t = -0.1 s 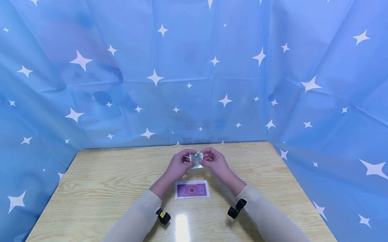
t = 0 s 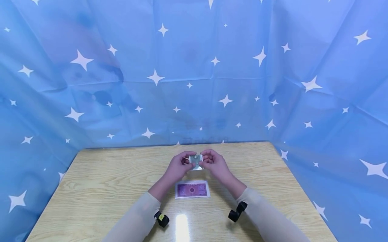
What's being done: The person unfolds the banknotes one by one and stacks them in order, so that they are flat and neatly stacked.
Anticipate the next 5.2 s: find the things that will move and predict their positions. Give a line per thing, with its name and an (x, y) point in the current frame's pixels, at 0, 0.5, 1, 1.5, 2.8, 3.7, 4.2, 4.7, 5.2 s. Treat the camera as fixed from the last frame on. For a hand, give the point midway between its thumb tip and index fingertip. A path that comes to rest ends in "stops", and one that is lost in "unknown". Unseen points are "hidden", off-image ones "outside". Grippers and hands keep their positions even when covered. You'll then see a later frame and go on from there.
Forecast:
green banknote: (196, 162) (194, 169) (191, 168) (191, 172) (191, 172) (193, 173) (191, 172) (191, 175) (192, 181)
left hand: (201, 160) (198, 167) (195, 166) (196, 165) (194, 168) (196, 170) (192, 170) (190, 171) (191, 178)
right hand: (205, 159) (202, 166) (202, 170) (201, 174) (200, 171) (202, 171) (206, 169) (207, 173) (207, 176)

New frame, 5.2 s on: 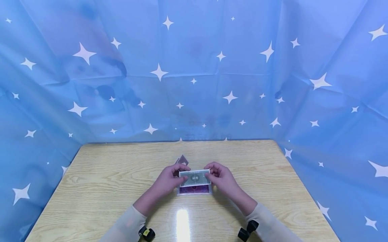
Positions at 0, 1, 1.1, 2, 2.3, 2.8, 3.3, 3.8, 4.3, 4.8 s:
green banknote: (195, 177) (195, 186) stops
left hand: (194, 175) (191, 182) (191, 182) (190, 183) (190, 183) (190, 181) (184, 163) (185, 157) (184, 161) (185, 165)
right hand: (210, 173) (208, 181) (208, 181) (208, 183) (208, 183) (208, 181) (204, 171) (192, 163) (188, 166) (188, 167)

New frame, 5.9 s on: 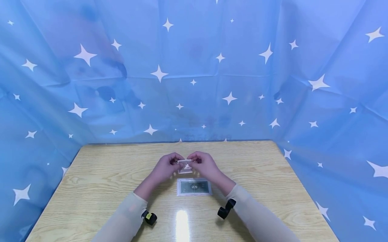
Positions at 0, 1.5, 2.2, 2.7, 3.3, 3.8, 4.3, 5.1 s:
brown banknote: (185, 167) (192, 171) (195, 172) (195, 174) (193, 176) (194, 178) (194, 182) (193, 185)
left hand: (188, 164) (194, 168) (194, 170) (191, 172) (189, 174) (189, 175) (191, 180) (191, 182)
right hand: (193, 163) (201, 167) (203, 169) (203, 170) (206, 173) (207, 174) (207, 179) (207, 183)

